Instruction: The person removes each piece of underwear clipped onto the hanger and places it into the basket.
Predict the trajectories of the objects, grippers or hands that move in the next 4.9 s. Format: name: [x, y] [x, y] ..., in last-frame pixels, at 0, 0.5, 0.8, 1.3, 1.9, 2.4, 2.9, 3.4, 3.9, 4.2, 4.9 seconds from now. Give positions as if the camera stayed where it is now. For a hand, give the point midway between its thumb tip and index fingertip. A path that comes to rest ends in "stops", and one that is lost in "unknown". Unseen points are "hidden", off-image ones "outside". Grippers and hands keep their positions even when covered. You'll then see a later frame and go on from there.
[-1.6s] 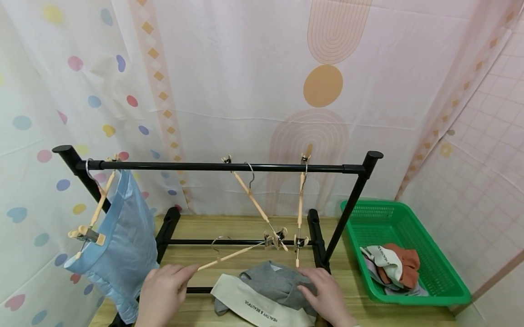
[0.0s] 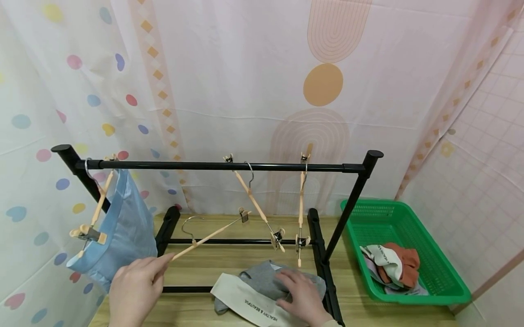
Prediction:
gray underwear with white waistband: [266, 293] [266, 293] [266, 293] [266, 293] [267, 293] [267, 293] [268, 293] [269, 294] [273, 293] [282, 292] [323, 273]
right hand: [263, 285] [264, 287] [265, 287] [267, 287] [268, 289] [265, 289] [267, 290] [269, 290] [275, 278] [284, 271] [324, 250]

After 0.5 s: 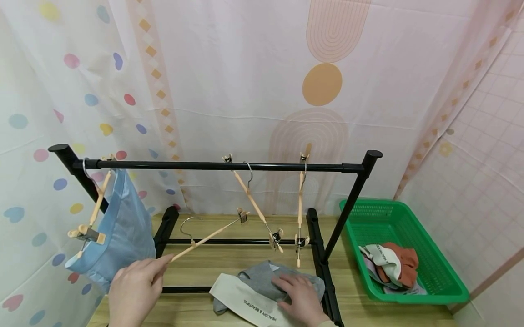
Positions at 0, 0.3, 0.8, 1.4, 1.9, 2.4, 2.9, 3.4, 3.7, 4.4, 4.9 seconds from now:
gray underwear with white waistband: [264, 293] [264, 293] [265, 293] [266, 293] [266, 294] [267, 293] [268, 294] [272, 293] [282, 292] [323, 273] [360, 257]
right hand: [263, 288] [264, 288] [266, 287] [267, 289] [264, 289] [266, 290] [268, 290] [274, 279] [283, 271] [324, 250] [366, 234]

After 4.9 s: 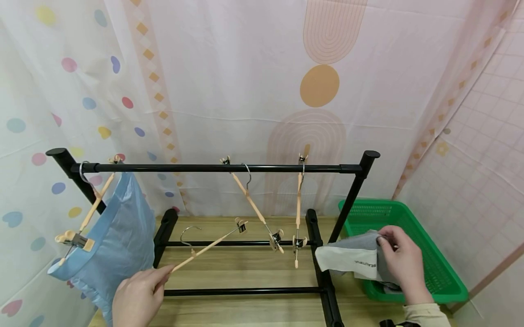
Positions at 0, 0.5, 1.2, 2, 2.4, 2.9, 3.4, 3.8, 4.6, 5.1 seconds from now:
gray underwear with white waistband: [360, 257] [386, 244] [402, 233] [388, 249] stops
wooden clip hanger: [194, 255] [193, 255] [189, 255] [186, 252] [183, 245] [175, 237] [171, 227] [167, 220] [156, 206] [163, 200]
left hand: [161, 271] [159, 272] [157, 272] [152, 269] [146, 263] [138, 255] [135, 245] [128, 238] [115, 225] [122, 217]
right hand: [366, 235] [402, 224] [418, 216] [411, 219] [405, 225] [397, 229] [382, 234] [371, 239] [355, 243] [349, 245]

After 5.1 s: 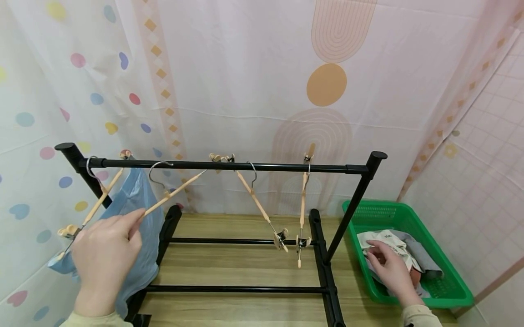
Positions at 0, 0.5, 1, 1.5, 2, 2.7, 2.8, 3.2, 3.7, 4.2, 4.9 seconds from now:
wooden clip hanger: [169, 196] [177, 193] [189, 192] [193, 194] stops
left hand: [128, 213] [138, 209] [151, 206] [156, 207] [160, 209] [158, 210] [156, 210] [150, 211] [133, 210] [106, 205] [86, 213]
right hand: [353, 246] [348, 248] [337, 250] [329, 254] [324, 258] [312, 262] [311, 262] [306, 263] [305, 264] [299, 268] [294, 271]

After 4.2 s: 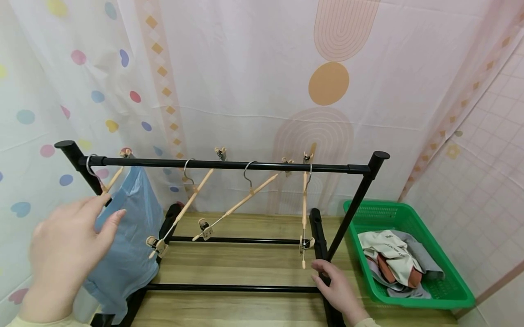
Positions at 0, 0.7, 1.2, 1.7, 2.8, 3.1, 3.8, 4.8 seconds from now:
light blue underwear: [128, 247] [128, 247] [122, 246] [121, 245] [121, 235] [125, 236] [137, 237] [159, 254]
wooden clip hanger: [106, 190] [106, 190] [106, 191] [105, 191] [101, 188] [107, 192] [115, 196] [145, 219]
left hand: [106, 204] [85, 212] [78, 219] [76, 218] [67, 221] [73, 225] [79, 230] [116, 247]
right hand: [299, 268] [294, 271] [295, 271] [290, 273] [276, 272] [272, 271] [272, 261] [274, 260]

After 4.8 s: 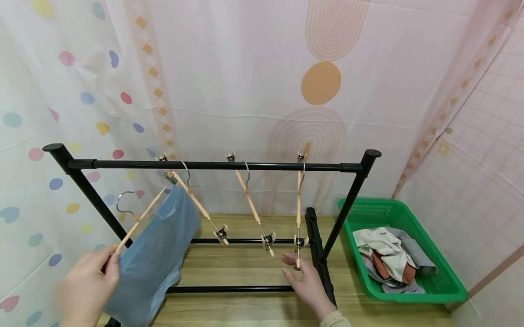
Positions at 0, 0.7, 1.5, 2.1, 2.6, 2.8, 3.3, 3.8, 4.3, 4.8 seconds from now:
light blue underwear: [153, 257] [181, 264] [215, 265] [237, 263] [243, 270] [245, 271] [248, 275] [253, 276] [260, 276] [265, 277]
wooden clip hanger: [138, 222] [180, 238] [220, 251] [236, 265] [247, 275] [248, 279] [249, 282] [254, 281] [262, 279] [266, 277]
left hand: [109, 251] [150, 260] [187, 270] [203, 281] [212, 288] [213, 291] [215, 292] [218, 289] [226, 285] [230, 282]
right hand: [270, 260] [273, 258] [277, 258] [277, 252] [278, 251] [278, 254] [279, 260] [284, 263] [292, 262] [299, 262]

